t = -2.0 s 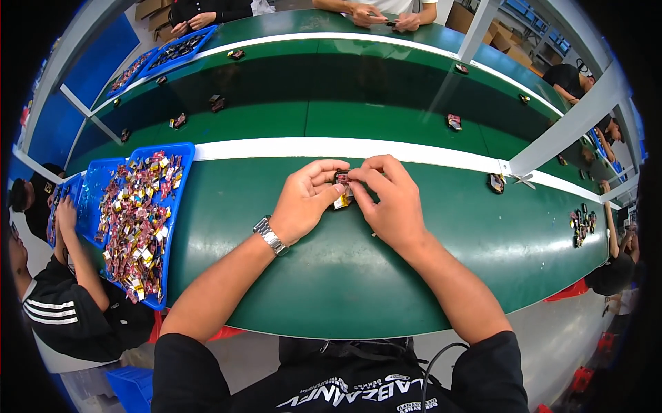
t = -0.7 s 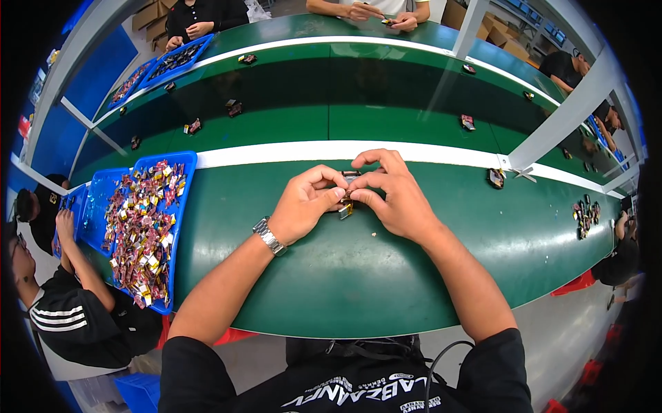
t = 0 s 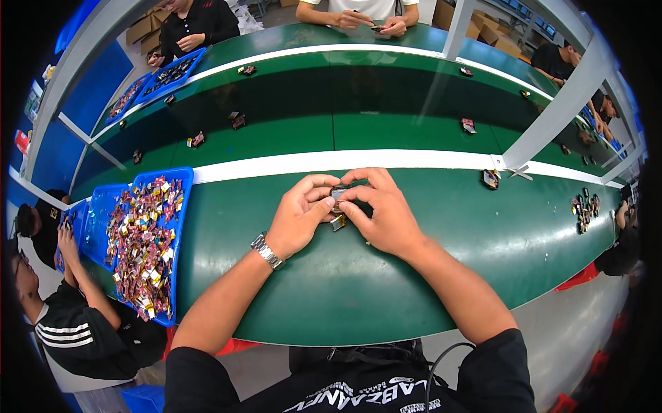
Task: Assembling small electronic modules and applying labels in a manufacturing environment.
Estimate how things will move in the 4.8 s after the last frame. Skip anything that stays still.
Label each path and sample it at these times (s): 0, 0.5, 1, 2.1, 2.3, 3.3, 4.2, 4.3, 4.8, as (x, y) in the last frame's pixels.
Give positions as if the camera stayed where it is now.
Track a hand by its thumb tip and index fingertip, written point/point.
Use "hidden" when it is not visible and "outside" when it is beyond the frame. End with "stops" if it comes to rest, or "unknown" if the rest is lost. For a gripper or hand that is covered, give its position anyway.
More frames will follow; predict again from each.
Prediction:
small black electronic module with red board and battery: (338, 204) (324, 206) (321, 202) (329, 200) (309, 195) (307, 192) (289, 204) (329, 202) (328, 204)
left hand: (331, 198)/(336, 187) (316, 198)/(323, 182) (309, 193)/(314, 179) (319, 203)/(322, 185) (299, 196)/(299, 179) (290, 187)/(294, 167) (300, 192)/(303, 173) (319, 197)/(325, 181) (317, 196)/(327, 185)
right hand: (344, 207)/(343, 202) (330, 207)/(331, 203) (326, 208)/(326, 206) (331, 212)/(327, 201) (315, 210)/(315, 207) (313, 209)/(310, 205) (307, 210)/(299, 201) (336, 210)/(329, 196) (339, 203)/(342, 194)

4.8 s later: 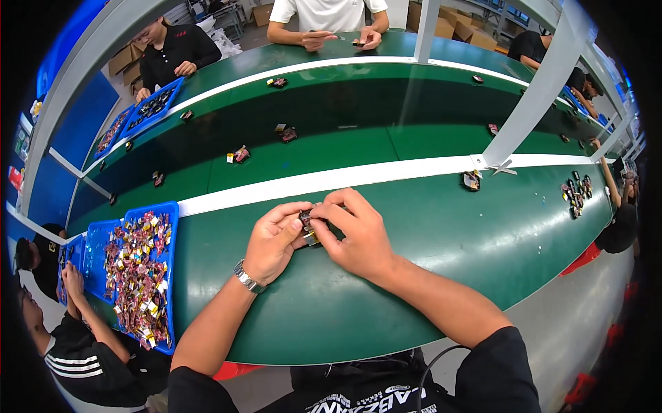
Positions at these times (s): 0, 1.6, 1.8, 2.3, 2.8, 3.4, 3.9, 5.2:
small black electronic module with red board and battery: (308, 225) (386, 253) (384, 252) (381, 252) (379, 262) (316, 218) (333, 211) (310, 227)
left hand: (297, 218)/(307, 205) (285, 217)/(283, 213) (283, 217)/(289, 210) (284, 217)/(288, 212) (280, 222)/(285, 216) (308, 227)/(315, 215) stops
right hand: (318, 224)/(319, 215) (304, 228)/(309, 225) (304, 227)/(310, 225) (302, 225)/(308, 221) (303, 235)/(308, 232) (323, 236)/(322, 229) (325, 232)/(324, 226) (326, 224)/(325, 215)

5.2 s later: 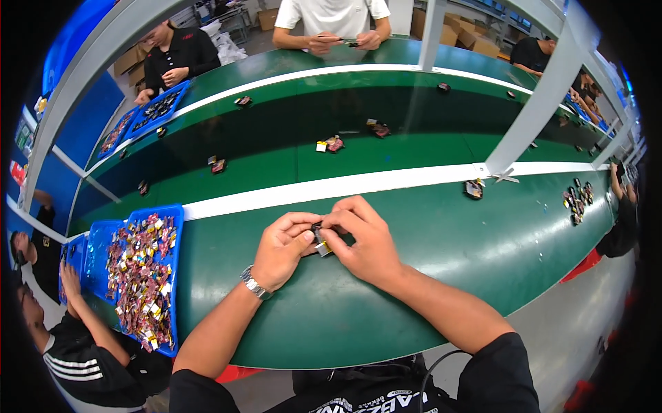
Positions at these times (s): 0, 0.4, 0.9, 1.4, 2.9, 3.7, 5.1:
small black electronic module with red board and battery: (321, 236) (375, 207) (467, 188) stops
small black electronic module with red board and battery: (380, 129) (380, 129) (399, 125) (321, 236) (312, 240) (319, 232) (391, 216)
left hand: (309, 234)/(314, 219) (312, 234)/(315, 212) (316, 236)/(324, 226) (302, 216)/(323, 216) (310, 234)/(314, 229) (305, 231)/(309, 218) (346, 219)/(354, 208)
right hand: (328, 232)/(327, 222) (374, 199)/(379, 194) (390, 135)/(409, 120) (346, 232)/(330, 194) (323, 239)/(323, 233) (318, 239)/(314, 230) (367, 228)/(366, 219)

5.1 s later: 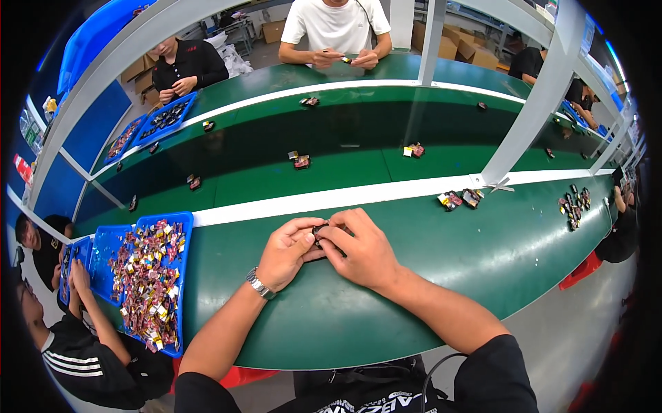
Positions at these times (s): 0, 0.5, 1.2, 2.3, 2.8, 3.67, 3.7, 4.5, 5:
small black electronic module with red board and battery: (320, 235) (322, 235) (378, 156) (389, 161) stops
small black electronic module with red board and battery: (414, 151) (414, 151) (414, 151) (310, 206) (305, 206) (299, 211) (299, 210) (292, 212) (280, 212)
left hand: (310, 232)/(321, 221) (312, 234)/(321, 224) (304, 228)/(314, 211) (303, 196)/(317, 188) (305, 204)/(309, 189) (301, 214)/(306, 194) (301, 215)/(306, 194) (291, 210)/(298, 197) (282, 213)/(289, 199)
right hand: (328, 241)/(325, 234) (325, 239)/(327, 234) (373, 164)/(379, 152) (331, 205)/(318, 173) (321, 210)/(315, 201) (313, 213)/(313, 210) (313, 212)/(313, 210) (303, 217)/(300, 212) (292, 220)/(287, 216)

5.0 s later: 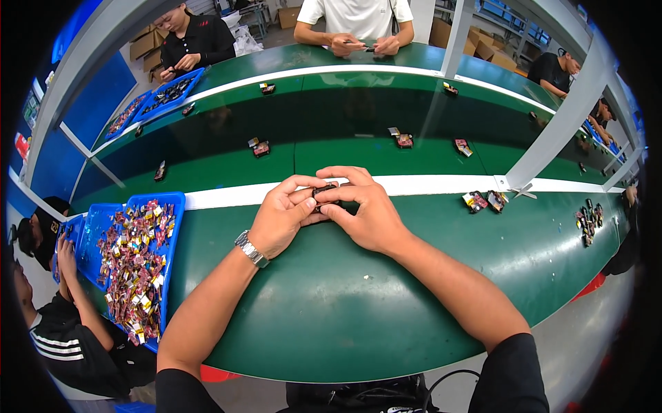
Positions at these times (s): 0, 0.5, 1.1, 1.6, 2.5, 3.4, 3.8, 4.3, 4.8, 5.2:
small black electronic module with red board and battery: (325, 195) (317, 195) (311, 197) (316, 183) hidden (373, 143) stops
small black electronic module with red board and battery: (402, 139) (402, 139) (402, 139) (402, 139) (374, 143) (293, 208) (294, 209) (294, 209) (301, 206) (304, 204)
left hand: (316, 199)/(323, 185) (308, 194)/(315, 179) (308, 195)/(314, 181) (301, 190)/(304, 168) (300, 192)/(313, 187) (311, 206)/(320, 187) (309, 207)/(319, 188) (311, 211)/(321, 188) (308, 208)/(316, 189) (305, 204)/(314, 190)
right hand: (326, 208)/(321, 203) (327, 199)/(323, 190) (322, 200)/(319, 193) (324, 187)/(323, 169) (385, 155)/(388, 129) (326, 207)/(321, 195) (329, 215)/(323, 208) (324, 209)/(324, 205) (321, 214)/(320, 209) (319, 214)/(314, 207)

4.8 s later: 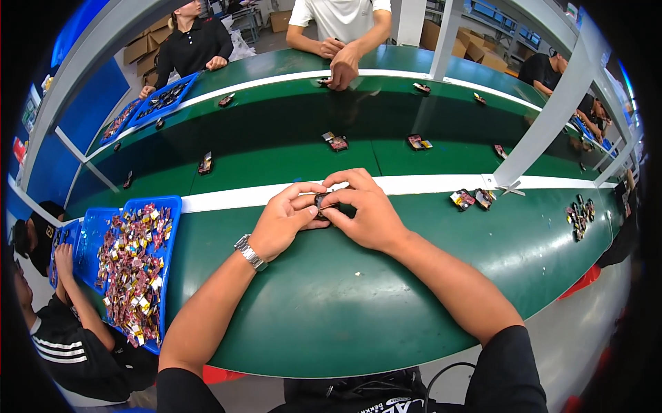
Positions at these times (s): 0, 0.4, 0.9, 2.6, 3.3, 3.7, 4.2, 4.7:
small black electronic module with red board and battery: (323, 203) (325, 202) (327, 199) (314, 202) (300, 188) (332, 144) (347, 141) (347, 141)
small black electronic module with red board and battery: (336, 142) (336, 142) (336, 142) (336, 142) (336, 142) (336, 142) (406, 135) (281, 215)
left hand: (317, 207)/(324, 189) (314, 203)/(322, 189) (311, 202)/(318, 188) (314, 198)/(319, 188) (303, 190)/(305, 175) (308, 192)/(305, 168) (309, 194)/(314, 182) (309, 191)/(326, 191)
right hand: (330, 213)/(329, 207) (328, 213)/(323, 206) (329, 210)/(324, 204) (329, 205)/(330, 201) (311, 200)/(311, 181) (330, 153)/(337, 138) (404, 147)/(418, 136) (334, 222)/(318, 177)

